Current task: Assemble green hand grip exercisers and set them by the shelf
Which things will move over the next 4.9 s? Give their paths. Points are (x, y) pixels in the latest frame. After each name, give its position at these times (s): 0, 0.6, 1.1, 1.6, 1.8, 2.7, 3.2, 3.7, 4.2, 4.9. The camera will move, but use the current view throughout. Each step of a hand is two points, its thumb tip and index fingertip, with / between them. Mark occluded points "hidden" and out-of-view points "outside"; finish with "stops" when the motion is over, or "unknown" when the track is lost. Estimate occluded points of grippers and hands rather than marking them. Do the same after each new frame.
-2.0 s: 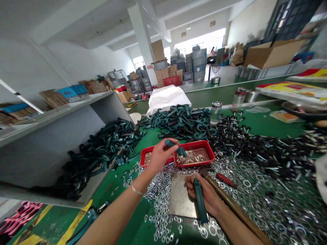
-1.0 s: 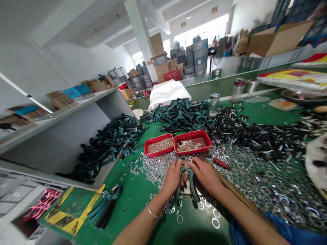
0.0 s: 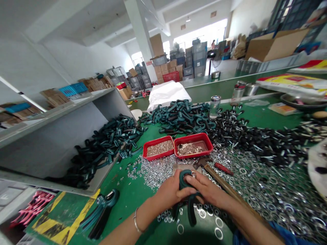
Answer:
green hooked gripper handle: (182, 184) (179, 183) (178, 182) (178, 182) (178, 182) (183, 176) (186, 175) (184, 177) (194, 192) (193, 190)
green and black gripper handle: (191, 204) (185, 193) (184, 194) (184, 194) (184, 194) (183, 196) (192, 190) (191, 190) (183, 191) (183, 188)
wooden-handled claw hammer: (223, 183) (223, 183) (223, 183) (223, 183) (223, 183) (223, 183) (216, 173) (219, 185) (227, 188) (221, 187)
red-handled screwdriver: (222, 168) (222, 168) (222, 168) (222, 168) (222, 168) (222, 168) (222, 168) (222, 168) (222, 168) (229, 157)
left hand: (193, 189)/(188, 175) (190, 170)/(186, 168) (184, 149)/(185, 151) (182, 149)/(182, 149) (180, 145)/(183, 145) (184, 179)/(183, 182) (191, 192)/(188, 185) (187, 197)/(187, 181) (181, 188)/(177, 172) (187, 191)/(183, 178)
right hand: (188, 176)/(185, 180) (195, 152)/(195, 153) (191, 147)/(191, 148) (194, 150)/(193, 151) (193, 171)/(195, 173) (196, 171)/(199, 168) (213, 174)/(215, 174) (215, 187)/(218, 189) (225, 187)/(227, 186) (230, 159)/(234, 161)

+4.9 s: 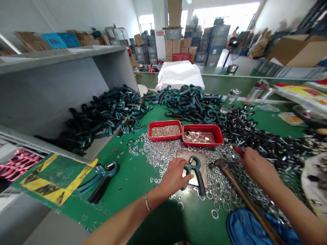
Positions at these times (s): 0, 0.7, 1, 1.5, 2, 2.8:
red-handled screwdriver: (239, 152) (210, 152) (209, 155) (232, 147) (231, 150) (230, 154)
left hand: (193, 176)/(190, 163) (192, 173)/(190, 160) (192, 174)/(189, 160) (193, 175)/(190, 162) (161, 129)/(161, 130) (179, 147)/(178, 147)
right hand: (239, 154)/(242, 156) (203, 152)/(203, 153) (201, 155)/(201, 157) (222, 150)/(216, 152) (208, 143)/(206, 145) (172, 130)/(173, 130)

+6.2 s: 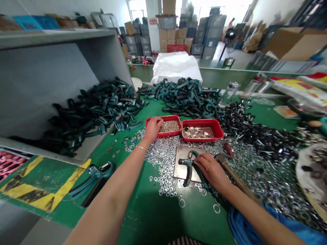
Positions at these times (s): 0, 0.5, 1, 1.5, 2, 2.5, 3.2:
wooden-handled claw hammer: (235, 178) (235, 178) (244, 174) (217, 176) (229, 171) (226, 172) (217, 157)
left hand: (162, 121)/(163, 122) (162, 122)/(163, 123) (159, 119)/(161, 120) (183, 144)/(185, 145) (192, 147)/(193, 150) (194, 152)/(194, 153) (194, 166)/(189, 158)
right hand: (196, 161)/(194, 162) (200, 166)/(192, 161) (242, 181)/(248, 182) (219, 177)/(221, 188) (229, 172)/(222, 182) (226, 172)/(220, 180) (216, 159)/(218, 167)

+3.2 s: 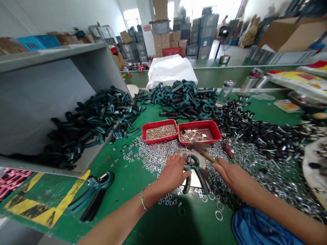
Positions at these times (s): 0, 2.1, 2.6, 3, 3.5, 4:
wooden-handled claw hammer: (214, 161) (217, 188) stops
right hand: (213, 164)/(216, 172) (259, 161)/(256, 162) (230, 132)/(226, 127) (250, 154)/(247, 145) (278, 160)/(278, 153) unknown

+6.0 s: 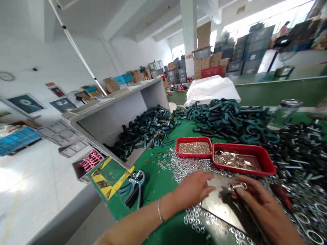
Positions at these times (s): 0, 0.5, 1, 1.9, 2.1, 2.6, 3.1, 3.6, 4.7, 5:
metal coil spring: (238, 186) (239, 181) (240, 181) (239, 185) (239, 185) (239, 185) (238, 185) (200, 163) (210, 170) (213, 170)
green and black gripper handle: hidden (154, 138) (200, 179) (218, 191) (217, 191) (217, 191) (223, 199) (202, 186) (218, 182) (223, 185)
left hand: (205, 180)/(210, 173) (158, 146)/(155, 141) (202, 173)/(201, 166) (223, 188)/(218, 177) (222, 188)/(218, 178) (223, 188)/(218, 178) (233, 200)/(227, 187) (208, 171)/(207, 174) (217, 173)/(220, 174) (219, 174)/(223, 175)
right hand: (239, 189)/(236, 179) (238, 183)/(233, 178) (239, 183)/(236, 179) (239, 187)/(236, 180) (238, 186)/(236, 181) (237, 187)/(237, 181) (235, 187)/(233, 183) (224, 215)/(221, 212) (226, 179)/(224, 183) (225, 187)/(225, 184)

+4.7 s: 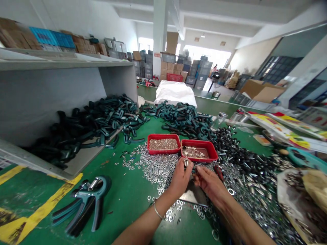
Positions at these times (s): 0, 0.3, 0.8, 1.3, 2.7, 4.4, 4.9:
green and black gripper handle: (192, 171) (195, 173) (190, 181) (191, 180) (191, 174) hidden hidden
right hand: (197, 168)/(194, 172) (197, 174)/(196, 172) (242, 175)/(239, 172) (232, 168)/(232, 164) (195, 179)/(196, 181) (198, 185)/(195, 193) unknown

